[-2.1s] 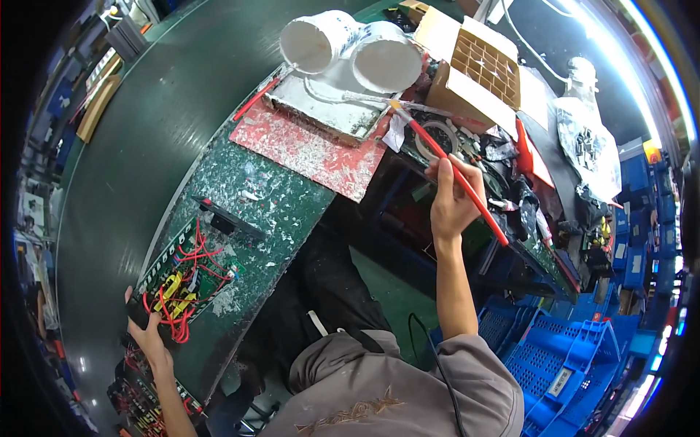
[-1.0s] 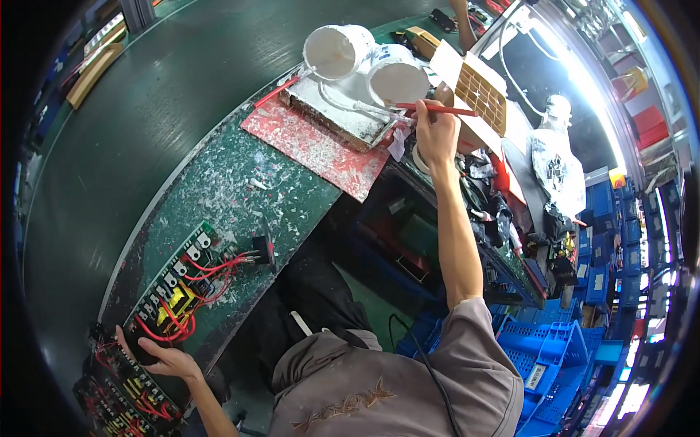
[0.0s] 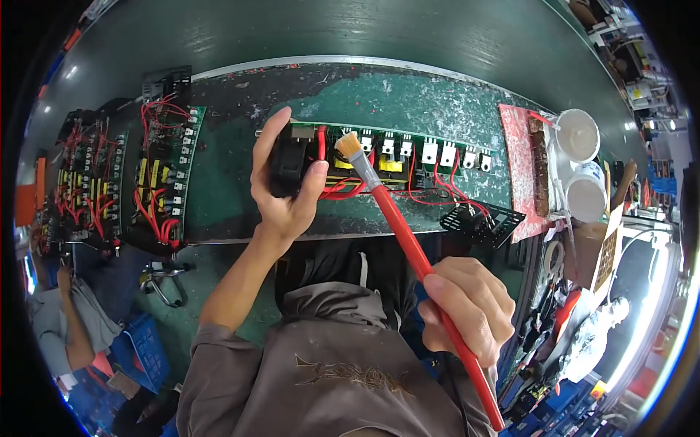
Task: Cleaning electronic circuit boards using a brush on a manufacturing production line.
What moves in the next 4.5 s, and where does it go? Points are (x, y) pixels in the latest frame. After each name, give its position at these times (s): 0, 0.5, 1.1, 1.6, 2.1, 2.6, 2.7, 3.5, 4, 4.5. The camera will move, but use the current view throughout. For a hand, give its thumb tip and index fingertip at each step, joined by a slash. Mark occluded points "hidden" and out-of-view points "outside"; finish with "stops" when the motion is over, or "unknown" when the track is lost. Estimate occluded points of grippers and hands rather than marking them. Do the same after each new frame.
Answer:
red-handled brush: (423, 270) (443, 269) (478, 259) (498, 253) (511, 256) (519, 257) (529, 253) (542, 251) (549, 241) (562, 249)
green circuit board with red wires: (372, 164) (376, 161) (379, 163) (378, 164) (375, 164) (375, 160) (375, 160) (372, 162) (368, 156) (352, 121)
left hand: (318, 163)/(285, 112) (321, 163)/(284, 112) (317, 160)/(277, 112) (312, 158)/(274, 111) (306, 157)/(268, 110) (301, 155)/(269, 112) (301, 154)/(268, 110) (296, 153)/(259, 110) (295, 162)/(274, 101) (274, 94)/(298, 94)
right hand: (409, 297)/(433, 275) (436, 292)/(456, 270) (497, 309)/(503, 270) (510, 307)/(518, 268) (534, 298)/(537, 270) (548, 290)/(541, 255) (556, 295)/(552, 261) (566, 279)/(558, 251) (576, 267)/(567, 241) (581, 278)/(574, 260)

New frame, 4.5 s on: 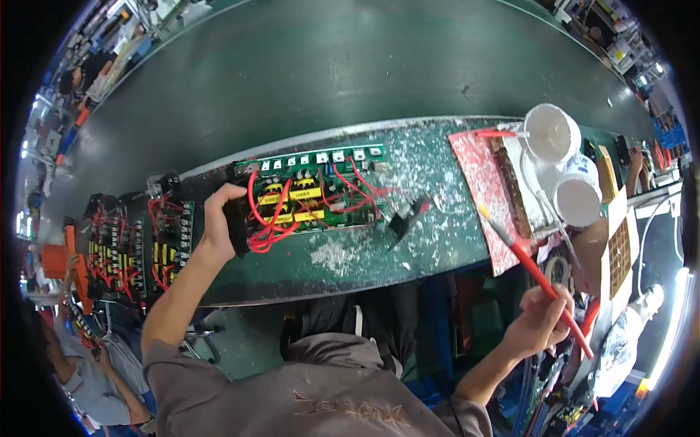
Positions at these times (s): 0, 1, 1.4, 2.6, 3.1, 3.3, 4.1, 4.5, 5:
red-handled brush: (536, 275) (516, 249) (498, 243) (500, 294) (498, 276) (493, 276) (568, 284) (588, 270) (585, 251)
green circuit board with red wires: (306, 197) (193, 104) stops
green circuit board with red wires: (171, 243) (171, 243) (171, 243) (287, 236) (317, 223) (318, 228) (304, 230) stops
left hand: (235, 189)/(256, 184) (199, 55)/(202, 53) (145, 290)/(127, 286) (227, 240)/(228, 209) (291, 204)/(291, 178) (324, 202)/(322, 176) (322, 188)/(329, 167) (332, 201)/(336, 176) (310, 201)/(319, 174)
right hand: (565, 303)/(555, 283) (547, 264)/(537, 260) (529, 259)/(520, 248) (529, 323)/(516, 301) (525, 300)/(511, 280) (524, 295)/(509, 279) (568, 278)/(568, 268) (586, 258)/(586, 253) (583, 238)/(583, 237)

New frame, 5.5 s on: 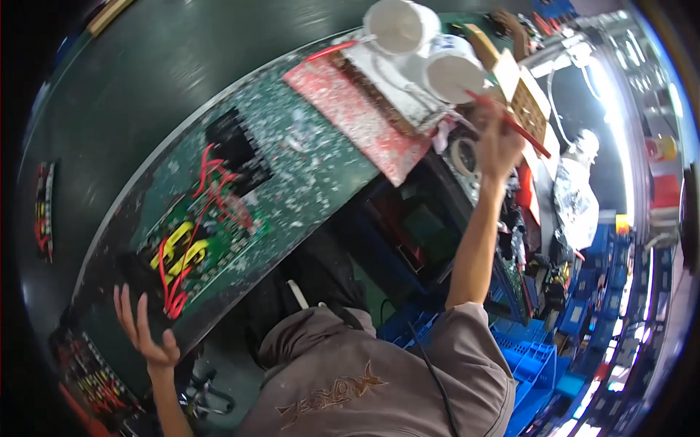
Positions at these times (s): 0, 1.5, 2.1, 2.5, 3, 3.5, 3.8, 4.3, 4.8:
red-handled brush: (503, 118) (222, 298) (238, 287) (252, 281) (257, 276) (276, 252) (275, 249) (250, 251) (264, 225)
green circuit board with red wires: (191, 246) (207, 228) (205, 230) (206, 231) (204, 234) (205, 235) (203, 235) (202, 237) (199, 239)
left hand: (163, 327)/(139, 292) (144, 300)/(144, 294) (142, 300)/(142, 293) (141, 298)/(141, 292) (142, 299)/(141, 293) (140, 299)/(136, 293) (137, 297)/(134, 291) stops
right hand: (493, 107)/(488, 105) (229, 323)/(228, 279) (242, 310)/(247, 269) (263, 307)/(263, 260) (271, 303)/(266, 255) (291, 275)/(295, 234) (288, 285)/(293, 231) (269, 289)/(254, 232) (280, 254)/(270, 192)

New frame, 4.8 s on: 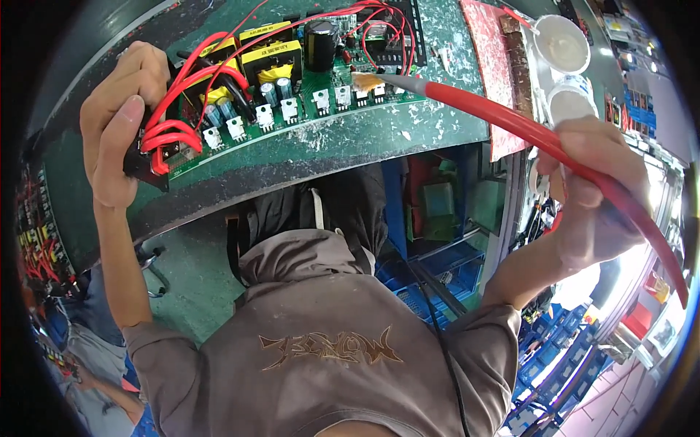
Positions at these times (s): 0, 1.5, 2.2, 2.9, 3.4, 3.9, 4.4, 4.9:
red-handled brush: (541, 137) (546, 118) (554, 117) (520, 118) (546, 173) (437, 233) (478, 232) (568, 213)
green circuit board with red wires: (267, 85) (274, 84) (274, 85) (267, 85) (265, 97) (272, 99) (273, 88) (267, 73)
left hand: (137, 116)/(142, 109) (147, 121)/(144, 115) (146, 123)/(143, 116) (151, 127)/(147, 117) (186, 164)/(180, 147) (184, 118)/(145, 71) (188, 122)/(174, 64) (124, 143)/(66, 129)
right hand: (584, 192)/(576, 119) (586, 136)/(563, 101) (620, 134)/(595, 95) (584, 150)/(562, 90) (601, 202)/(582, 169) (408, 238)/(415, 206) (511, 248)/(503, 229) (573, 212)/(574, 201)

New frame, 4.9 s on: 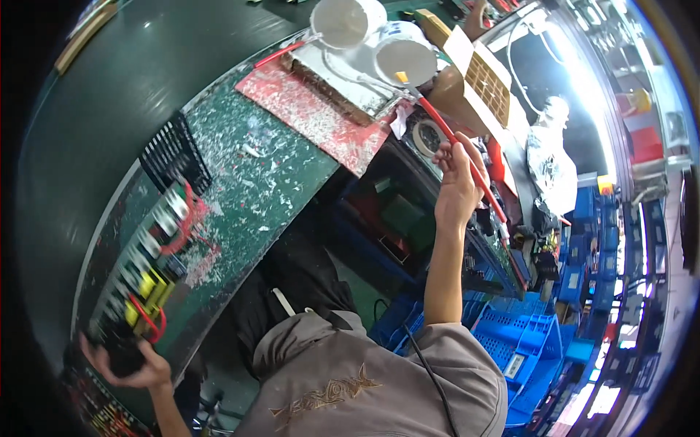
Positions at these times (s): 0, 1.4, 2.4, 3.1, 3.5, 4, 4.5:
red-handled brush: (459, 151) (466, 92) (196, 367) (218, 309) (218, 317) (214, 331) (209, 341)
green circuit board with red wires: (151, 273) (179, 298) (174, 293) (150, 316) (149, 314) (152, 312) (148, 318)
left hand: (124, 336)/(93, 341) (159, 341)/(138, 328) (164, 327)/(128, 319) (164, 351)/(113, 361) (152, 329)/(105, 342) (160, 338)/(106, 344) (158, 342)/(97, 359)
right hand: (462, 146)/(457, 134) (465, 87)/(453, 88) (225, 404)/(210, 378) (260, 346)/(243, 308) (269, 351)/(238, 320) (246, 354)/(235, 332) (258, 389)/(236, 358)

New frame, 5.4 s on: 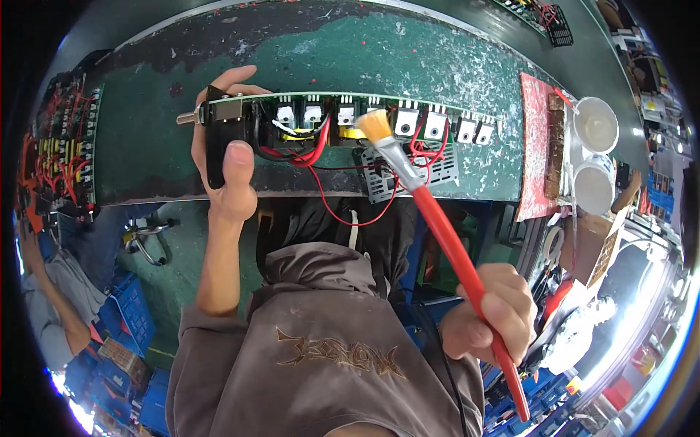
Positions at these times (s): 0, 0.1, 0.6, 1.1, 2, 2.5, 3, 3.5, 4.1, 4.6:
red-handled brush: (454, 251) (451, 256) (453, 253) (471, 261) (519, 252) (545, 259) (549, 262) (567, 256) (570, 239) (571, 259)
green circuit board with red wires: (350, 129) (348, 128) (347, 128) (343, 127) (336, 128) (329, 128) (328, 125) (268, 13) outside outside
green circuit board with red wires: (534, 15) (534, 15) (534, 15) (534, 15) (534, 15) (534, 15) (534, 15) (534, 15) (534, 15) outside
left hand: (241, 145)/(245, 70) (237, 139)/(246, 71) (230, 133)/(245, 77) (231, 134)/(229, 74) (221, 132)/(230, 75) (223, 146)/(225, 80) (260, 148)/(240, 80) (170, 6)/outside outside outside
right hand: (463, 327)/(488, 303) (459, 321)/(479, 292) (452, 328)/(484, 294) (482, 334)/(499, 298) (515, 313)/(541, 287) (551, 314)/(560, 276) (551, 305)/(557, 284) (581, 300)/(580, 276) (583, 266)/(579, 251) (578, 269)/(576, 259)

